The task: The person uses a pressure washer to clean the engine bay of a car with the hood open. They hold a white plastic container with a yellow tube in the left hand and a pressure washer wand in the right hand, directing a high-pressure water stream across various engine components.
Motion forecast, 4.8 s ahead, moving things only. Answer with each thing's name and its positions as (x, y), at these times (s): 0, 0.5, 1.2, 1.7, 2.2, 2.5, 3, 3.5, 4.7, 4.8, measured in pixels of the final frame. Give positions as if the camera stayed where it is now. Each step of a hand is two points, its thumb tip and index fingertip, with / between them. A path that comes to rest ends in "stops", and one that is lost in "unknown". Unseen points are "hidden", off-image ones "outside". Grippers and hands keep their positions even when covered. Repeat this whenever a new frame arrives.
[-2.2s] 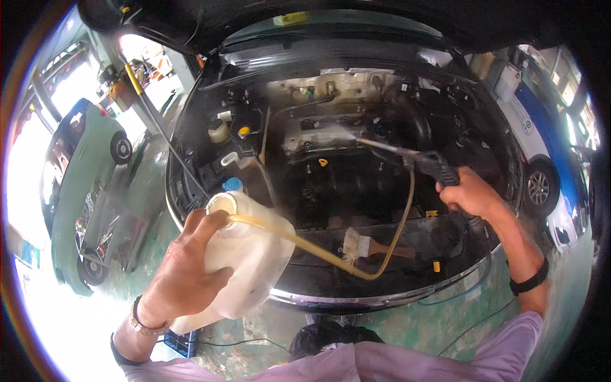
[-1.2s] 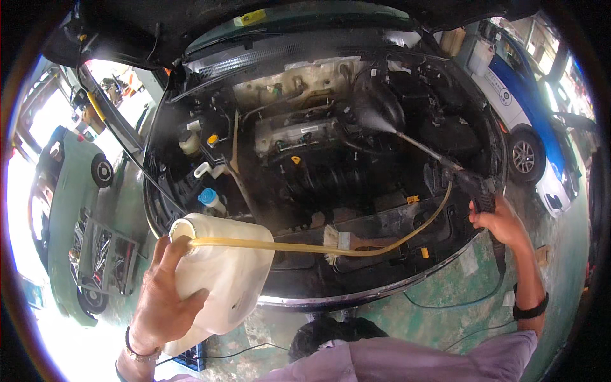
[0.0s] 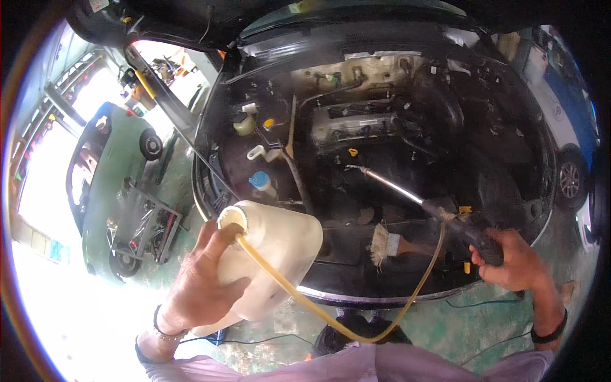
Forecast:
pressure washer wand: (453, 222) (417, 227) (398, 240) (403, 228) (463, 199) (437, 207) (483, 122) (437, 157) (504, 226) (506, 227)
yellow tube: (348, 334) (331, 348) (327, 351) (328, 348) (356, 312) (347, 323) (391, 233) (369, 299) (371, 288) (373, 287)
right hand: (480, 274)/(477, 258) (456, 273)/(454, 261) (443, 285)/(443, 268) (439, 270)/(440, 254) (476, 249)/(477, 236) (456, 251)/(456, 241) (497, 159)/(500, 158) (460, 198)/(464, 193) (505, 270)/(505, 262) (506, 271)/(507, 263)

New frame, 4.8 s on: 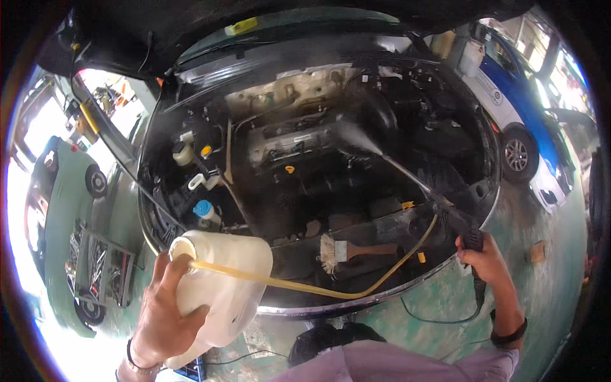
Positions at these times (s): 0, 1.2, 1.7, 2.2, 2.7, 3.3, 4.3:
pressure washer wand: (453, 212) (480, 261) (455, 254) (422, 233) (391, 245) (373, 266) (333, 218)
yellow tube: (329, 293) (336, 304) (318, 342) (314, 348) (311, 364) outside (303, 355)
left hand: (200, 309)/(190, 261) (194, 312)/(193, 249) (204, 313)/(207, 270) (204, 314)/(203, 268) (204, 315)/(207, 270) (211, 325)/(212, 285) (220, 324)/(224, 285)
right hand: (461, 252)/(461, 244) (463, 298)/(464, 285) (443, 296)/(443, 282) (420, 283)/(422, 271) (405, 289)/(403, 278) (414, 303)/(405, 289) (371, 260)/(364, 247)

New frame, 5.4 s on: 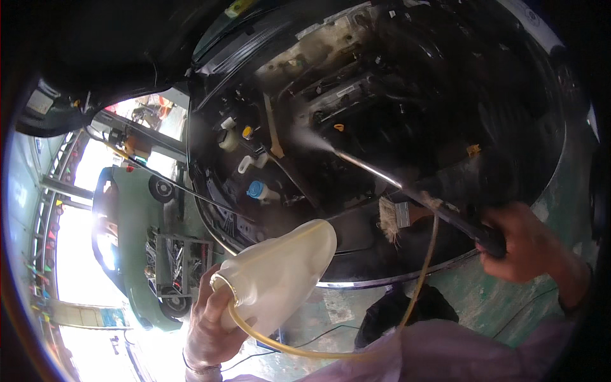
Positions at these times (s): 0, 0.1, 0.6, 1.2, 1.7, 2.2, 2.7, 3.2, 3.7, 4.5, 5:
white plastic jug: (275, 277) (275, 275) (275, 275) (276, 276) (261, 284) (258, 280) (268, 267) (397, 237) (533, 161) (552, 149) (547, 159)
pressure washer wand: (444, 212) (442, 209) (466, 197) (488, 171) (467, 136) (495, 112) (545, 151) (564, 141) (581, 145) hidden (589, 150)
yellow tube: (348, 355) (346, 350) (363, 350) (381, 320) (362, 336) (371, 277) (420, 259) (511, 206) (582, 179) (586, 202) (575, 219)
left hand: (251, 318)/(235, 284) (250, 320)/(235, 283) (251, 319)/(235, 281) (251, 315)/(242, 283) (254, 314)/(255, 282) (248, 307)/(247, 266) (242, 275)/(244, 224) (355, 263)/(308, 140) (523, 157)/(513, 66) (545, 158)/(545, 106) (543, 169)/(537, 102)
right hand: (491, 258)/(484, 235) (479, 253)/(474, 233) (501, 245)/(500, 220) (517, 222)/(514, 199) (506, 189)/(508, 174) (523, 160)/(525, 152) (560, 203)/(561, 188) (582, 190)/(578, 176) unknown

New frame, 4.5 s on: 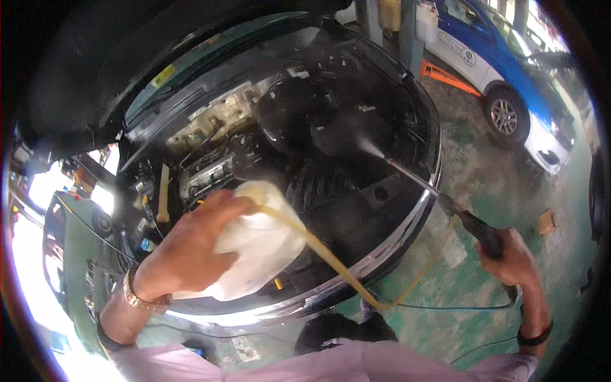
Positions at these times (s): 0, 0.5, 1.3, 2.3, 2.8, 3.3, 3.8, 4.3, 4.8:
white plastic jug: (253, 244) (261, 250) (254, 252) (257, 252) (253, 257) (257, 260) (258, 265) stops
pressure washer wand: (466, 220) (453, 206) (466, 197) (457, 206) (446, 224) (432, 228) (472, 205) (466, 201) (473, 208)
yellow tube: (361, 289) (368, 300) (361, 272) (348, 286) (338, 308) (332, 314) (359, 287) (356, 293) (360, 291)
left hand: (230, 253)/(247, 206) (231, 260)/(241, 204) (241, 243)/(252, 188) (245, 234)/(256, 181) (244, 244)/(252, 191) (242, 250)/(250, 200) (240, 254)/(249, 203) stops
right hand: (485, 260)/(487, 250) (471, 242)/(469, 234) (462, 224)/(460, 225) (457, 239)/(445, 232) (448, 253)/(443, 251) (437, 262)/(432, 258) (470, 236)/(463, 231) (463, 235)/(461, 230) (471, 238)/(468, 234)

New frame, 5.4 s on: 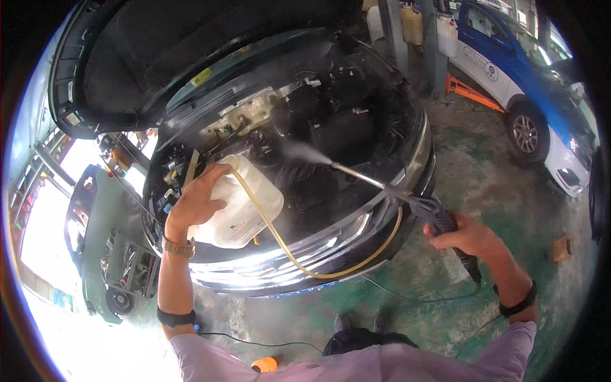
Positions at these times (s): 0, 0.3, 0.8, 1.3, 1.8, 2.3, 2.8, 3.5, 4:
white plastic jug: (237, 205) (244, 202) (234, 196) (231, 191) (239, 197) (224, 198) (233, 190) stops
pressure washer wand: (416, 203) (390, 157) (340, 139) (310, 141) (279, 158) (279, 146) (322, 118) (331, 111) (310, 112)
yellow tube: (310, 274) (314, 263) (313, 225) (299, 196) (275, 190) (278, 183) (300, 172) (304, 169) (296, 171)
left hand: (220, 202)/(229, 169) (220, 208)/(228, 176) (227, 215)/(239, 186) (233, 211)/(241, 184) (246, 195)/(250, 177) (242, 206)/(250, 185) (242, 209)/(236, 189) (237, 216)/(239, 182) (231, 218)/(242, 187)
right hand: (433, 240)/(432, 233) (418, 193)/(414, 184) (373, 151)/(373, 147) (343, 142)/(340, 140) (328, 143)/(318, 146) (305, 148)/(301, 148) (350, 117)/(348, 116) (355, 114)/(357, 111) (332, 119)/(335, 115)

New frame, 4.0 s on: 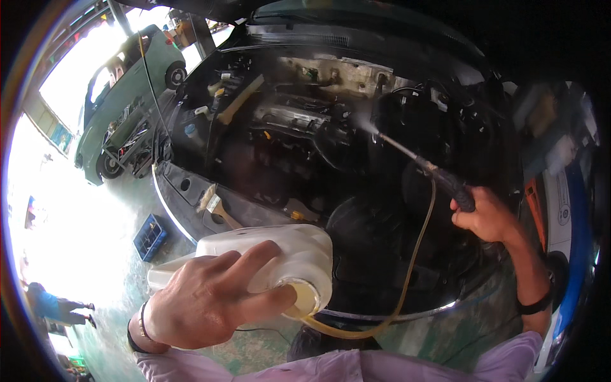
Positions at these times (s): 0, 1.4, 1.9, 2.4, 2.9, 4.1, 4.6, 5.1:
white plastic jug: (272, 263) (257, 265) (260, 264) (260, 268) (265, 271) (280, 272) (292, 271) (294, 269)
pressure washer wand: (441, 178) (343, 194) (336, 197) (365, 194) (374, 178) (491, 255) (499, 273) (499, 312)
yellow tube: (384, 327) (345, 350) (355, 347) (348, 356) (348, 344) (379, 342) (393, 326) (388, 341)
left hand: (250, 298)/(294, 294) (264, 302)/(299, 290) (257, 298)/(302, 287) (258, 293)/(302, 284) (254, 288)/(304, 281) (247, 290)/(284, 276) (247, 286)/(280, 271) (245, 287)/(274, 275)
right hand: (457, 216)/(462, 211) (374, 239)/(369, 229) (364, 240)/(359, 228) (382, 245)/(374, 231) (382, 222)/(378, 212) (473, 288)/(473, 280) (478, 296)/(480, 289) (472, 334)/(476, 325)

